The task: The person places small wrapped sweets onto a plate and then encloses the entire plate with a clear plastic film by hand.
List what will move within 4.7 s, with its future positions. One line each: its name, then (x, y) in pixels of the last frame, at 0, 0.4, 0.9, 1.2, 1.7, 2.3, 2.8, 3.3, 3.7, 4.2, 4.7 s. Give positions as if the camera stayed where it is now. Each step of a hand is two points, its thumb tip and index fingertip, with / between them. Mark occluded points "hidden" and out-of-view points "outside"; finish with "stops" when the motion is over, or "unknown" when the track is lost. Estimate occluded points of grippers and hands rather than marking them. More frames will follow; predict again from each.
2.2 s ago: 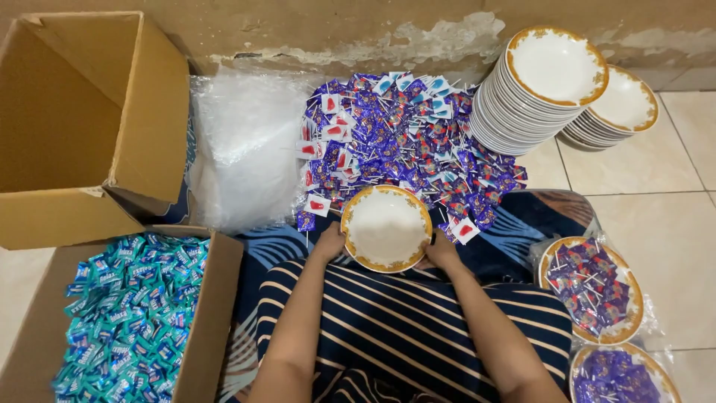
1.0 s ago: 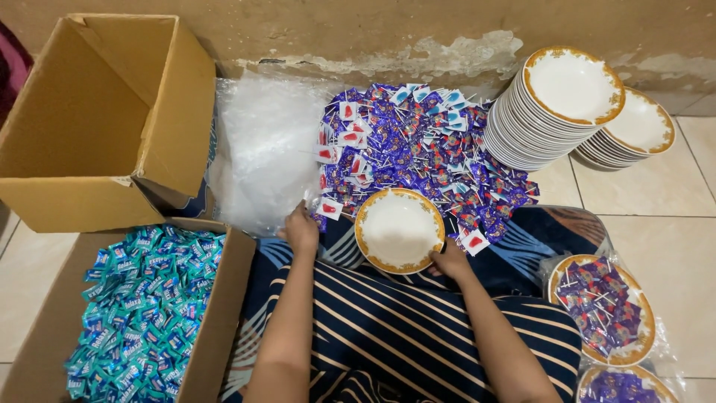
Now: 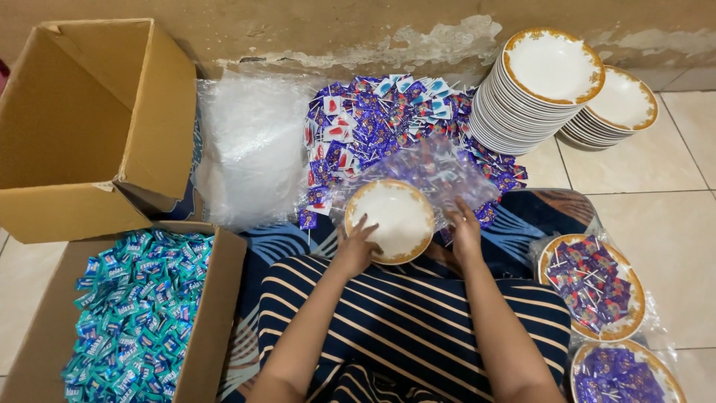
white plate with gold rim: (388, 222) (388, 222) (388, 222) (388, 222) (388, 222) (388, 222) (388, 222) (388, 222) (388, 222) (402, 222) (438, 246)
clear plastic bag: (416, 188) (418, 189) (395, 179) (391, 180) (466, 191) (465, 183) (428, 177) (392, 180) (380, 182) (350, 163) (377, 153)
left hand: (369, 253)/(382, 255) (348, 226)/(344, 205) (342, 216)/(322, 195) (341, 216)/(323, 190) (351, 219)/(342, 195) (391, 241)/(402, 227) (376, 194)/(379, 181) (354, 200)/(315, 204) (376, 220)/(361, 220) (338, 191)/(333, 194) (362, 183)/(363, 189)
right hand: (445, 210)/(456, 197) (465, 214)/(469, 212) (440, 219)/(447, 209) (440, 219)/(440, 214) (524, 204)/(530, 200) (477, 208)/(470, 195) (448, 211)/(451, 207) (415, 228)/(422, 228) (420, 221)/(431, 224) (427, 220)/(432, 217) (476, 227)/(474, 209)

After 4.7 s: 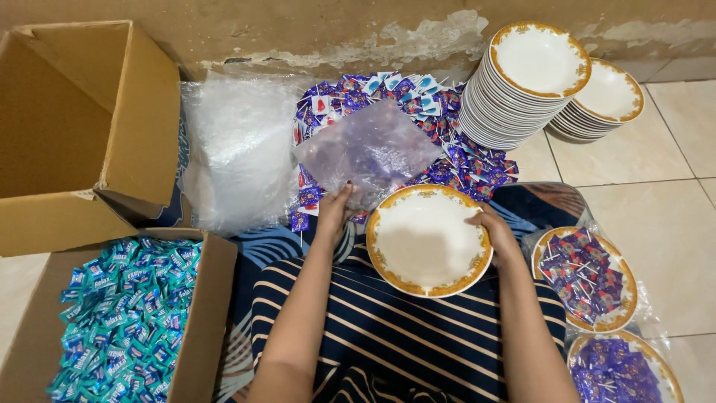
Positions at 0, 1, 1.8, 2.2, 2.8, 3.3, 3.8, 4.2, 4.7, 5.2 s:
white plate with gold rim: (430, 241) (423, 218) (423, 190) (425, 178) (405, 191) (408, 191) (418, 182) (397, 191) (398, 188) (421, 197)
clear plastic bag: (367, 151) (369, 151) (379, 158) (407, 128) (390, 144) (398, 155) (408, 162) (392, 163) (395, 170) (413, 203)
left hand: (353, 181)/(354, 187) (379, 199)/(371, 191) (406, 218)/(393, 208) (385, 194)/(386, 191) (387, 210)/(372, 202) (377, 199)/(368, 210) (399, 221)/(393, 224) (377, 204)/(358, 193) (374, 209)/(363, 199) (399, 252)/(398, 236)
right hand: (466, 221)/(464, 203) (464, 213)/(467, 188) (453, 209)/(472, 195) (439, 207)/(442, 198) (424, 212)/(426, 208) (426, 214)/(426, 213) (422, 210)/(430, 199) (416, 219)/(410, 213) (418, 212)/(410, 216) (418, 220)/(416, 220)

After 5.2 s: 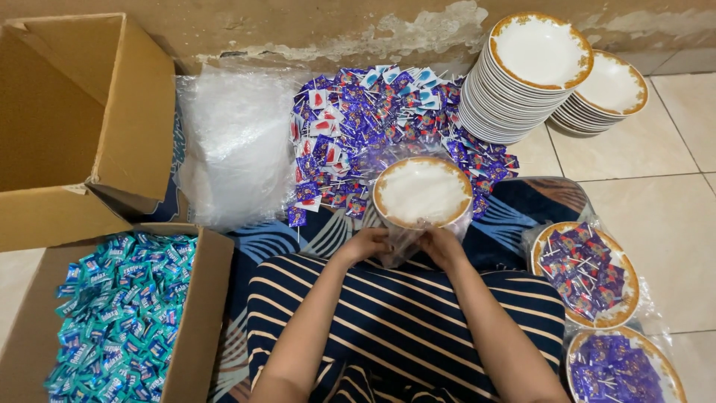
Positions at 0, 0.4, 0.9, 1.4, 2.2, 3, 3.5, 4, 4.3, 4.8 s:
white plate with gold rim: (422, 193) (415, 195) (398, 197) (386, 196) (390, 193) (373, 185) (383, 192) stops
clear plastic bag: (414, 199) (410, 202) (397, 209) (393, 211) (403, 220) (379, 205) stops
left hand: (400, 248)/(399, 232) (394, 238)/(388, 232) (380, 205)/(367, 205) (363, 211)/(352, 202) (366, 211)/(361, 211) (378, 220)/(355, 192) (346, 211)/(347, 208) (330, 197)/(334, 196) (343, 210)/(343, 213) (335, 208)/(345, 210)
right hand: (419, 215)/(417, 216) (414, 212)/(415, 214) (399, 216)/(398, 218) (412, 240)/(421, 229) (391, 224)/(394, 222) (383, 247)/(385, 208) (406, 216)/(419, 195) (423, 228)/(411, 222) (435, 215)/(431, 207) (420, 211)/(416, 210)

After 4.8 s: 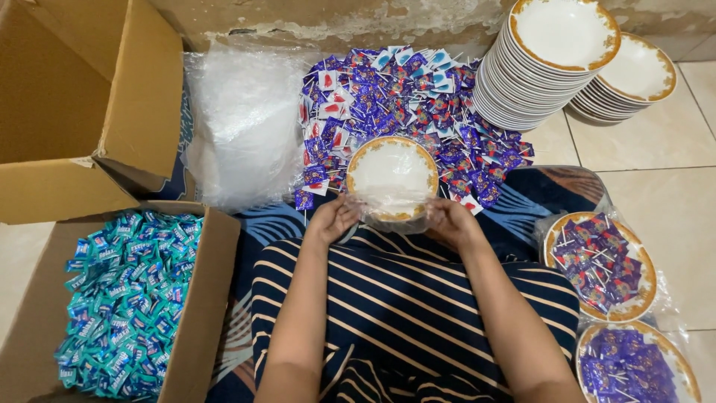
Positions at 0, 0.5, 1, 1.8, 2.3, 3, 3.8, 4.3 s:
left hand: (344, 195)/(354, 197) (349, 193)/(359, 194) (373, 212)/(370, 219) (379, 203)/(362, 194) (354, 212)/(350, 207) (350, 214)/(348, 216) (366, 200)/(363, 201) (345, 197)/(348, 197)
right hand: (431, 199)/(426, 199) (442, 190)/(434, 187) (432, 203)/(440, 175) (431, 207)/(438, 192) (445, 188)/(445, 184) (452, 197)/(450, 190) (436, 195)/(440, 201) (415, 199)/(427, 205)

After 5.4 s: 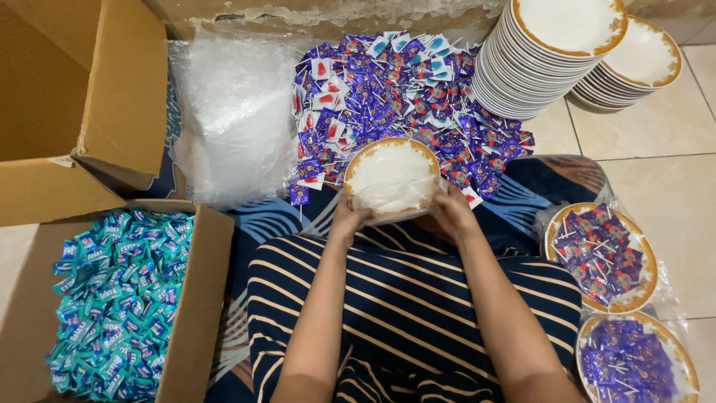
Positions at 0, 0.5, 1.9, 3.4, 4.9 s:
left hand: (375, 209)/(362, 200) (342, 201)/(340, 199) (344, 196)/(344, 198) (349, 196)/(339, 192) (334, 194)/(340, 194)
right hand: (423, 198)/(431, 176) (428, 188)/(432, 176) (420, 188)/(421, 196) (443, 178)/(441, 180) (430, 182)/(425, 181)

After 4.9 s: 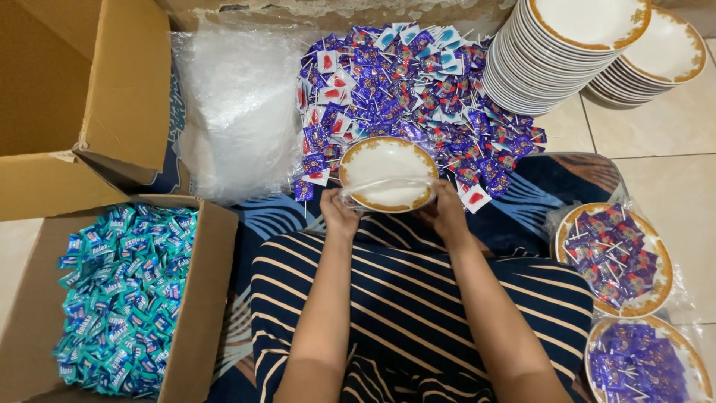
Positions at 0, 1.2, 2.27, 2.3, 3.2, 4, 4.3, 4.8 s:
white plate with gold rim: (388, 175) (395, 177) (419, 208) (417, 208) (389, 189) (393, 180) stops
clear plastic bag: (388, 177) (395, 176) (419, 208) (417, 208) (390, 189) (394, 182) stops
left hand: (339, 190)/(345, 190) (353, 187)/(346, 179) (368, 207)/(365, 209) (366, 209)/(364, 209) (351, 195)/(345, 193) (353, 195)/(342, 188) (347, 182)/(337, 178) (349, 184)/(347, 182)
right hand: (436, 179)/(431, 178) (426, 181)/(426, 175) (469, 187)/(463, 184) (466, 188)/(460, 183) (445, 191)/(442, 185) (464, 175)/(463, 164) (444, 195)/(439, 179) (454, 186)/(452, 188)

